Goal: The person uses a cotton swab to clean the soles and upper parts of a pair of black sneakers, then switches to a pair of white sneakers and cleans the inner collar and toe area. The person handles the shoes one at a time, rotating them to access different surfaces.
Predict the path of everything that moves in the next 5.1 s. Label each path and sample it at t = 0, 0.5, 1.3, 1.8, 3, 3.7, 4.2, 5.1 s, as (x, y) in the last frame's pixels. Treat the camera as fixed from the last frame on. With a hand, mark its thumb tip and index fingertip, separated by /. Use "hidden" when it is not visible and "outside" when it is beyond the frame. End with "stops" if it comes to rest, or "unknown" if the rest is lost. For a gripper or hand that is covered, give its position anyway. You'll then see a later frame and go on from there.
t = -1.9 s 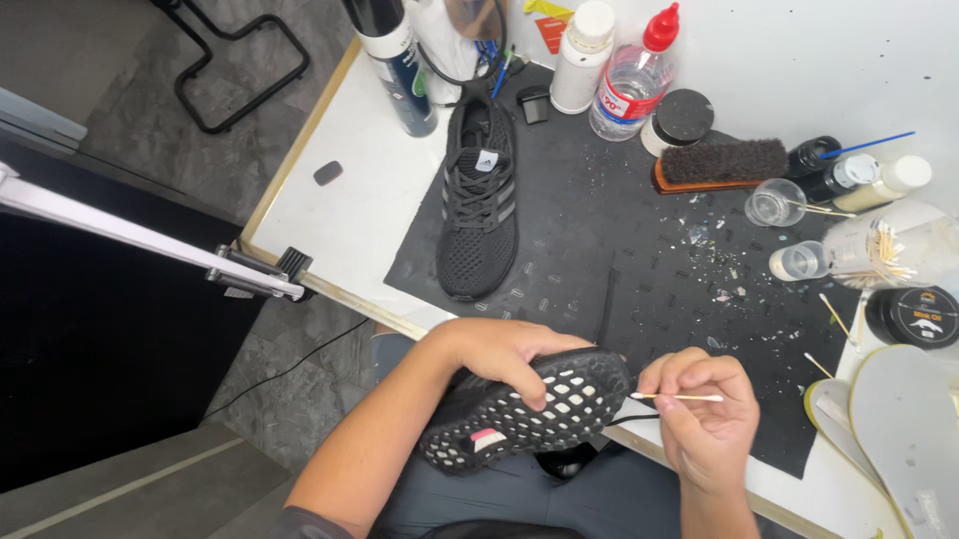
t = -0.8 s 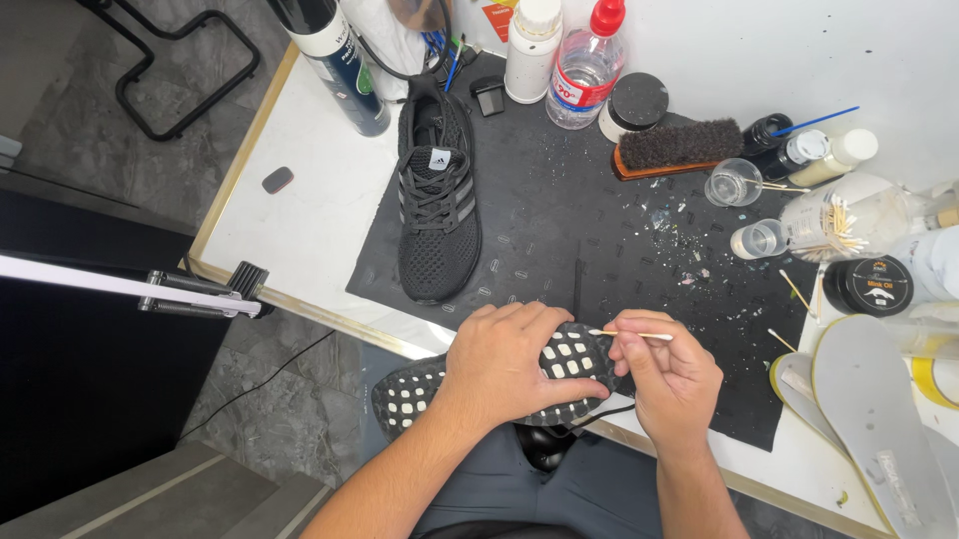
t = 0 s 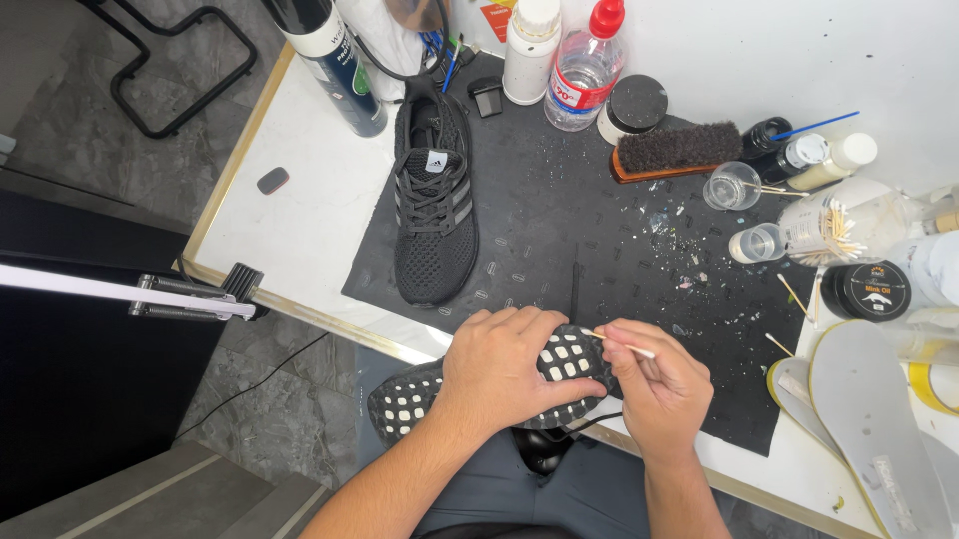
black sneaker: (498, 385) (499, 384) (499, 382) (499, 383) (505, 381) (500, 382) (499, 383) (524, 395)
left hand: (606, 396)/(557, 329) (607, 395)/(559, 329) (608, 392)/(560, 327) (608, 387)/(558, 326) (611, 384)/(558, 324) (611, 384)/(557, 323) (611, 384)/(557, 328) (601, 379)/(578, 316)
right hand: (613, 345)/(612, 331) (610, 349)/(611, 335) (611, 349)/(612, 334) (605, 348)/(606, 334) (624, 352)/(631, 340) (613, 342)/(618, 331) (613, 340)/(618, 328) (616, 356)/(615, 345)

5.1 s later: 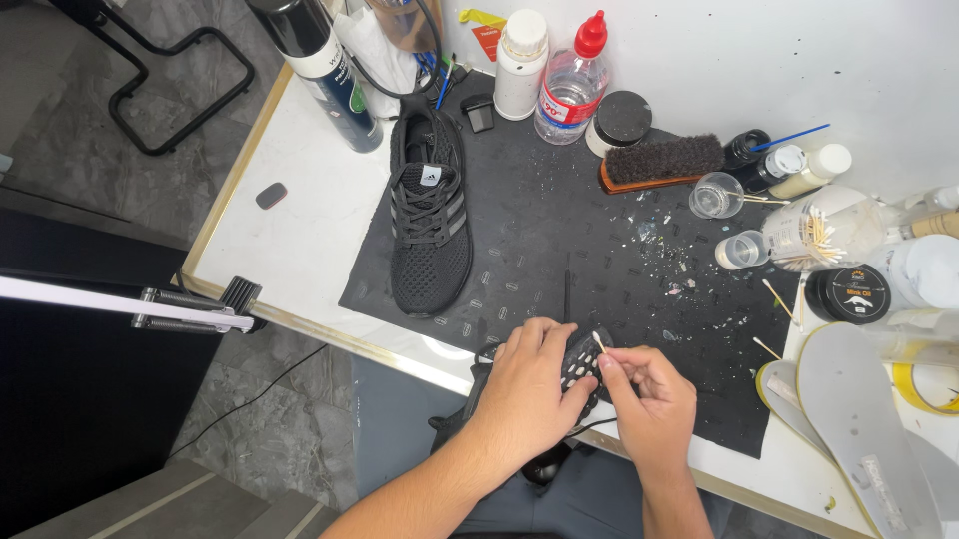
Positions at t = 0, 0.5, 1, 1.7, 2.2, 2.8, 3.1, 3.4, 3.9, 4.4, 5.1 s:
black sneaker: (517, 401) (520, 403) (520, 403) (530, 415) (533, 414) (525, 415) (529, 414) (526, 411) (530, 413) (531, 413) (537, 411)
cotton swab: (608, 356) (603, 357) (601, 361) (615, 346) (610, 346) (613, 347) (621, 357) (614, 345) (625, 341) (619, 336) (627, 347)
right hand: (605, 361)/(604, 351) (602, 360)/(602, 352) (603, 359)/(602, 353) (609, 349)/(608, 341) (605, 347)/(605, 343) (606, 343)/(606, 341) (614, 355)/(615, 352) (608, 347)/(608, 343) (620, 341)/(618, 336) (608, 338)/(608, 332) (622, 341)/(617, 334)

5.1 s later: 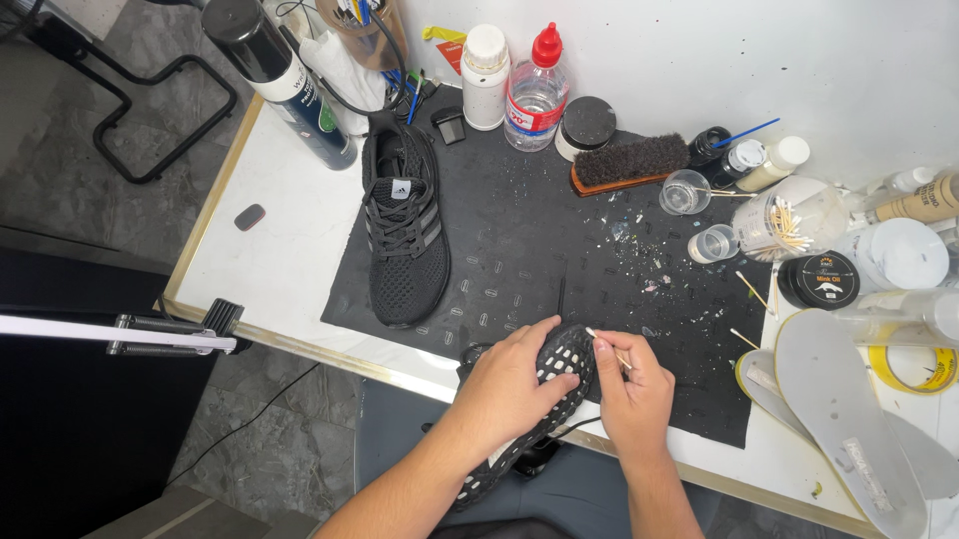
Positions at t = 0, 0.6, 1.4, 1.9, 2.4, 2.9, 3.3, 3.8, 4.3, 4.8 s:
cotton swab: (608, 349) (597, 346) (609, 349) (609, 343) (583, 352) (588, 356) (589, 357) (583, 362) stops
left hand: (575, 383)/(551, 318) (575, 385)/(550, 318) (568, 382)/(556, 317) (567, 379)/(556, 318) (567, 401)/(558, 320) (570, 400)/(555, 321) (572, 402)/(555, 323) (579, 397)/(558, 322) stops
right hand: (603, 344)/(598, 337) (592, 344)/(585, 337) (602, 349)/(594, 342) (602, 343)/(595, 336) (578, 355)/(573, 344) (584, 354)/(582, 346) (582, 354)/(581, 346) (577, 361)/(576, 351) (576, 360)/(574, 352) (572, 364)/(571, 358)

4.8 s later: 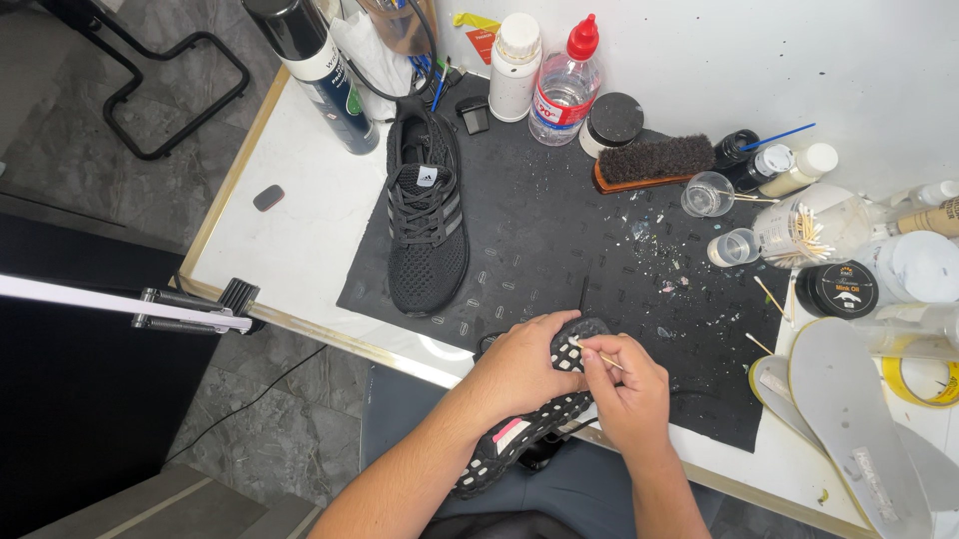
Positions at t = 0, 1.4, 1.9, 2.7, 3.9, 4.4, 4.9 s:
left hand: (596, 386)/(574, 311) (584, 375)/(572, 307) (592, 372)/(570, 303) (596, 374)/(573, 303) (575, 385)/(569, 296) (591, 370)/(575, 284) (587, 366)/(572, 286)
right hand: (588, 351)/(587, 345) (575, 365)/(577, 357) (579, 356)/(576, 347) (587, 348)/(586, 342) (598, 343)/(602, 335) (593, 331)/(599, 333) (589, 336)/(593, 337)

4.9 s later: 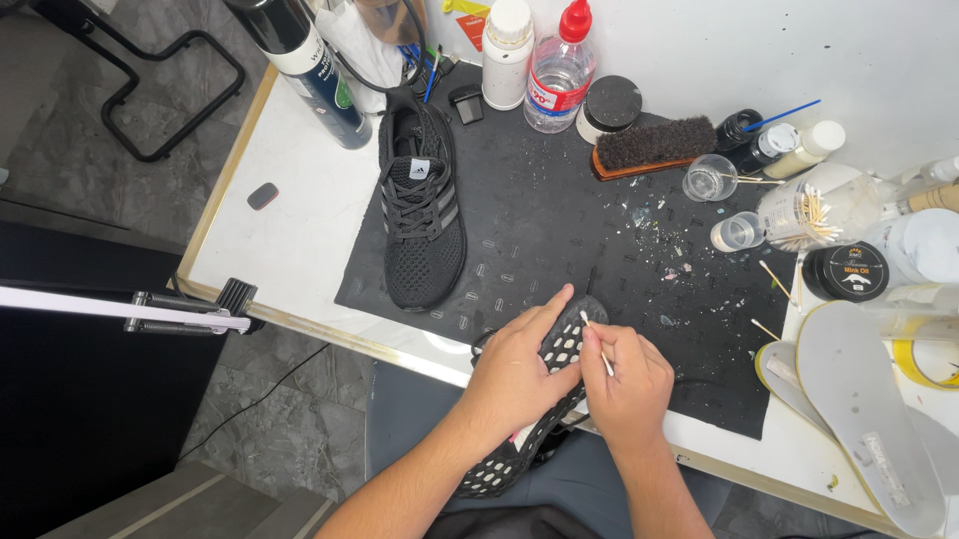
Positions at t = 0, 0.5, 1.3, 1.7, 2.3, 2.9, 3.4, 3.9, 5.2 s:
black sneaker: (532, 401) (523, 396) (557, 342) (556, 346) (578, 351) (618, 319) (613, 322) (604, 325) (646, 323)
cotton swab: (596, 343) (659, 331) (691, 349) (708, 351) (702, 342) (702, 342) (702, 342) (702, 342) hidden
left hand: (586, 364)/(569, 283) (565, 373)/(560, 289) (574, 253)/(579, 220) (541, 288)/(573, 219) (591, 275)/(529, 216) (548, 337)/(551, 279) (587, 338)/(595, 273) (587, 341)/(584, 279) (473, 304)/(477, 271)
right hand: (588, 333)/(592, 334) (665, 333)/(658, 331) (681, 344)/(688, 344) (697, 344)/(706, 342) (617, 389)/(618, 321) (656, 382)/(638, 313) (640, 393)/(634, 314) (631, 395)/(633, 313) (699, 339)/(600, 360)

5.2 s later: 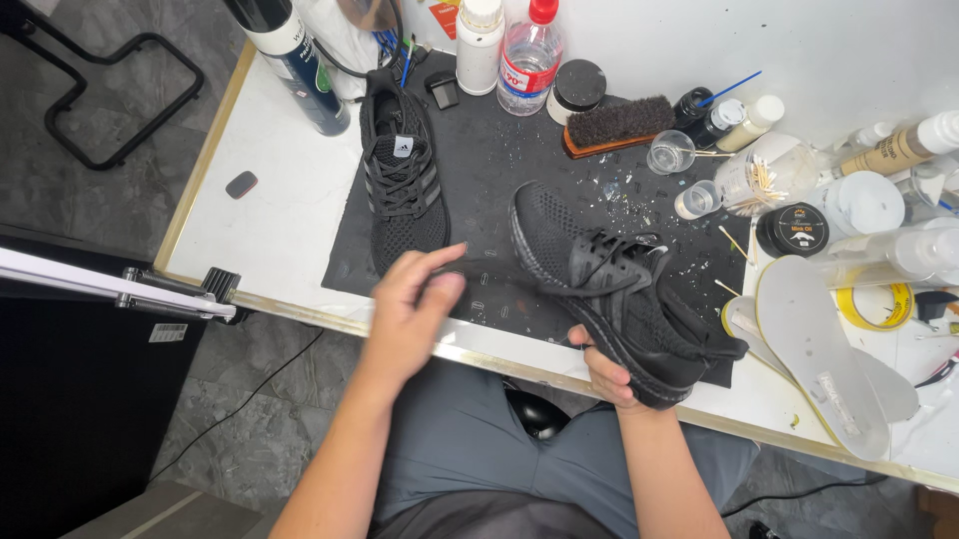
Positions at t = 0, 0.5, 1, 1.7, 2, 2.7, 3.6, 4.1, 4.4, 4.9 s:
black sneaker: (622, 292) (581, 309) (562, 298) (553, 281) (555, 281) (591, 303) (599, 318) (597, 308) (593, 277) (553, 280)
left hand: (457, 281)/(460, 249) (515, 257)/(512, 238) (501, 272)/(468, 245) (479, 271)/(456, 248) (479, 270)/(459, 244) (417, 254)/(505, 234) (578, 363)/(559, 290) (539, 340)/(554, 325) (511, 288)/(517, 282) (552, 299)/(560, 283)
right hand: (670, 304)/(581, 330) (711, 350)/(625, 292) (662, 328)/(665, 278) (651, 297)/(658, 266) (650, 287)/(656, 263) (726, 317)/(686, 281) (728, 325)/(715, 292) (722, 319)/(705, 294) (701, 315)/(693, 279) (564, 329)/(629, 270)

